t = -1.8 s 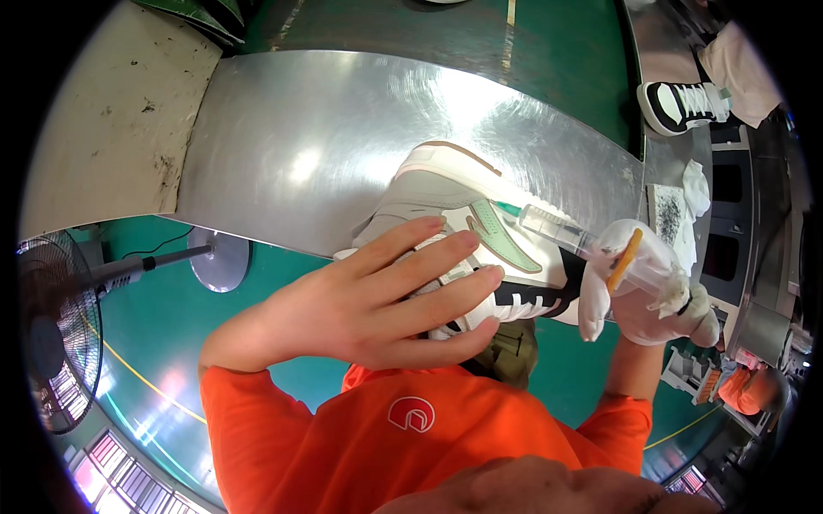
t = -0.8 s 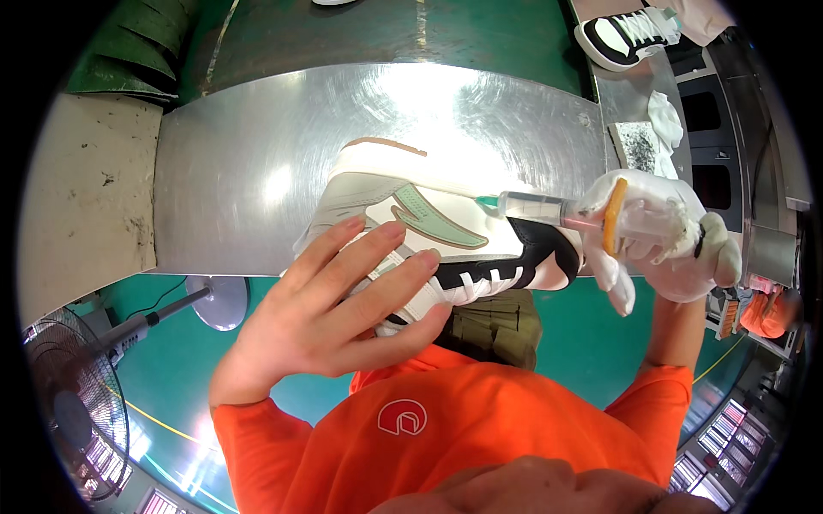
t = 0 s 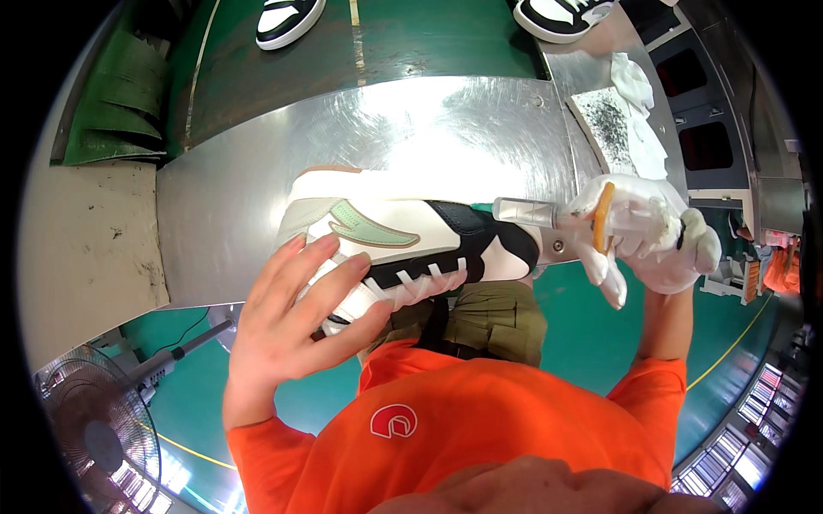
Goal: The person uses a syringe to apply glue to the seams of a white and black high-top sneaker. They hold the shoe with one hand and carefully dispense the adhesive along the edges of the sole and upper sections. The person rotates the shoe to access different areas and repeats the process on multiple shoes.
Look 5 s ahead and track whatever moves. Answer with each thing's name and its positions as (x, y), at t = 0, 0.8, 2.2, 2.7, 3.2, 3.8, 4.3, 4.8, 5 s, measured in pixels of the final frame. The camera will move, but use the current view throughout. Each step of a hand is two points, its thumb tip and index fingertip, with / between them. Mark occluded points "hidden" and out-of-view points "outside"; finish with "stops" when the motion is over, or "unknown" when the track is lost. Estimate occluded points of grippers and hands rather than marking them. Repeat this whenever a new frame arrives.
white and black high-top sneaker: (392, 247) (401, 254) (421, 236) (436, 248) (390, 256) (332, 197) (334, 204) (346, 203) (346, 203)
glue syringe with green tip: (575, 218) (590, 238) (534, 240) (513, 269) (489, 319) (466, 201) (453, 185) (484, 187) (494, 191)
left hand: (352, 306)/(376, 306) (376, 330)/(391, 319) (403, 331)/(354, 256) (449, 221)/(399, 155) (481, 167)/(447, 149) (211, 71)/(249, 50) (204, 93)/(253, 77) (197, 94)/(242, 80) (199, 93)/(243, 83)
right hand: (719, 252)/(576, 205) (677, 279)/(602, 242) (554, 336)/(524, 243) (501, 363)/(503, 258) (476, 416)/(478, 311) (515, 262)/(453, 180) (548, 243)/(450, 168) (618, 249)/(499, 168) (638, 253)/(518, 171)

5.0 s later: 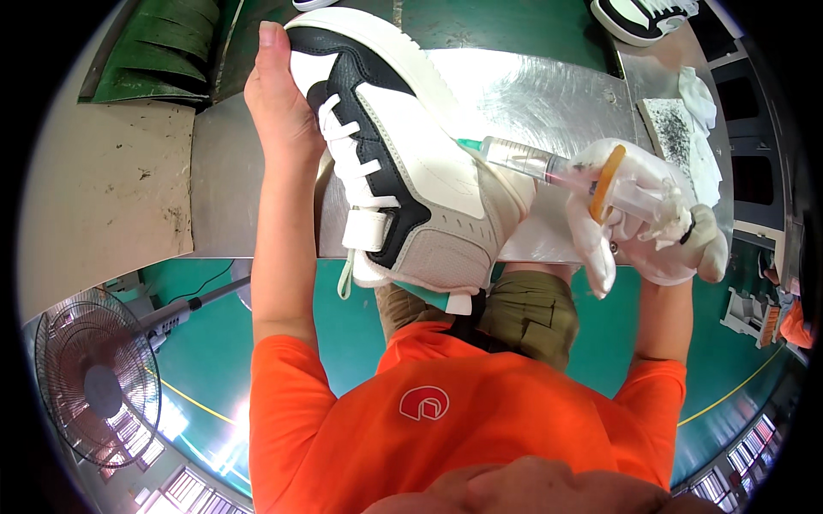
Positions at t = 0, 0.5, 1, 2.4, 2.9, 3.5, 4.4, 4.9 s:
white and black high-top sneaker: (409, 164) (386, 178) (436, 149) (360, 183) (381, 212) (418, 197) (505, 122) (437, 109)
glue syringe with green tip: (579, 176) (590, 200) (593, 203) (592, 218) (585, 232) (547, 265) (609, 166) (549, 140)
left hand: (261, 25)/(311, 23) (264, 26)/(314, 27) (276, 17)/(318, 31) (244, 141)/(249, 140) (329, 305)/(355, 292) (373, 302)/(404, 300) (312, 5)/(376, 5) outside/(390, 4)
right hand: (708, 269)/(603, 161) (719, 287)/(624, 175) (694, 266)/(606, 172) (649, 292)/(563, 216) (627, 290)/(558, 216) (546, 372)/(543, 264) (567, 295)/(612, 165) (524, 257)/(537, 134)

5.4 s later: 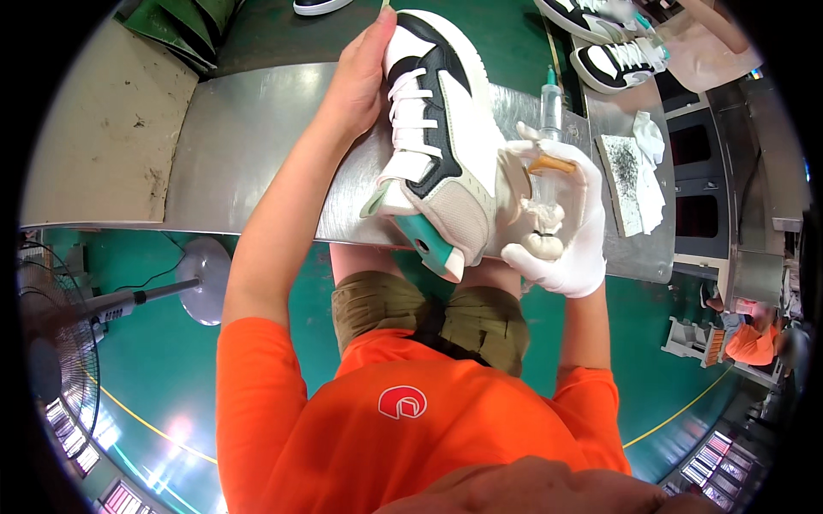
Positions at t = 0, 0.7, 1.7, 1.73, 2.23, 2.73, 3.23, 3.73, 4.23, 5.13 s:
white and black high-top sneaker: (444, 144) (439, 142) (446, 148) (446, 149) (397, 51) outside stops
white and black high-top sneaker: (589, 18) (589, 18) (589, 18) (589, 18) (589, 18) (589, 18) (579, 8) outside (627, 357) (558, 257)
glue syringe with green tip: (550, 152) (616, 188) (595, 199) (596, 194) (586, 188) (609, 194) (614, 203) (618, 200) (629, 241) (704, 290)
left hand: (378, 12)/(418, 31) (378, 17)/(414, 35) (377, 15)/(417, 35) (375, 16)/(415, 36) outside outside outside unknown
right hand: (503, 251)/(541, 145) (559, 254)/(613, 179) (607, 283)/(596, 187) (598, 275)/(598, 184) (534, 213)/(576, 171) (559, 213)/(606, 182) (577, 222)/(616, 197) (586, 213)/(622, 188) (600, 259)/(624, 234) (680, 365)/(698, 258)

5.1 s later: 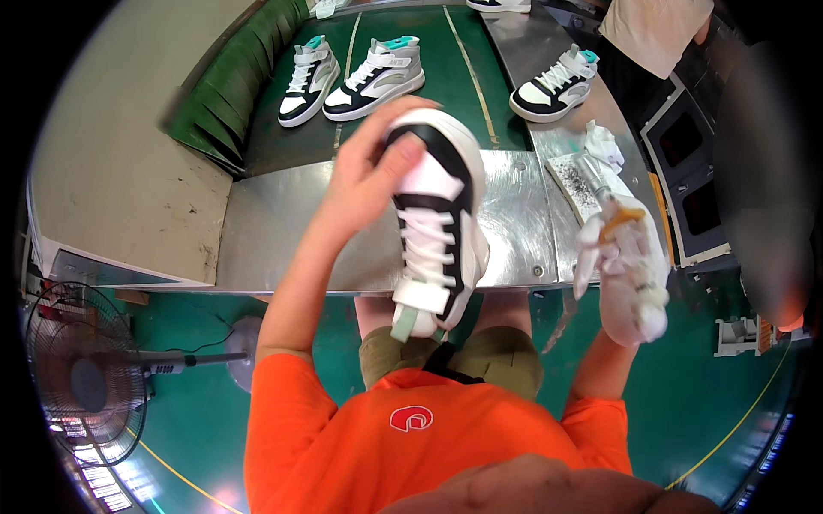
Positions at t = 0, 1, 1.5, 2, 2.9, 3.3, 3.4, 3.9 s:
white and black high-top sneaker: (435, 221) (449, 196) (429, 249) (417, 253) (425, 258) (429, 255) (427, 253) (448, 244)
glue syringe with green tip: (615, 212) (582, 223) (581, 226) (502, 223) (492, 203) (520, 205) (531, 212) (577, 242)
left hand: (418, 142)/(425, 109) (450, 200)/(435, 154) (393, 296)/(417, 283) (398, 288)/(421, 287) (401, 296)/(420, 291) stops
right hand: (622, 286)/(605, 192) (556, 255)/(577, 217) (586, 245)/(574, 219) (611, 246)/(538, 226) (572, 174)/(501, 212) (591, 182)/(523, 219) (596, 196)/(532, 224) (657, 258)/(569, 246)

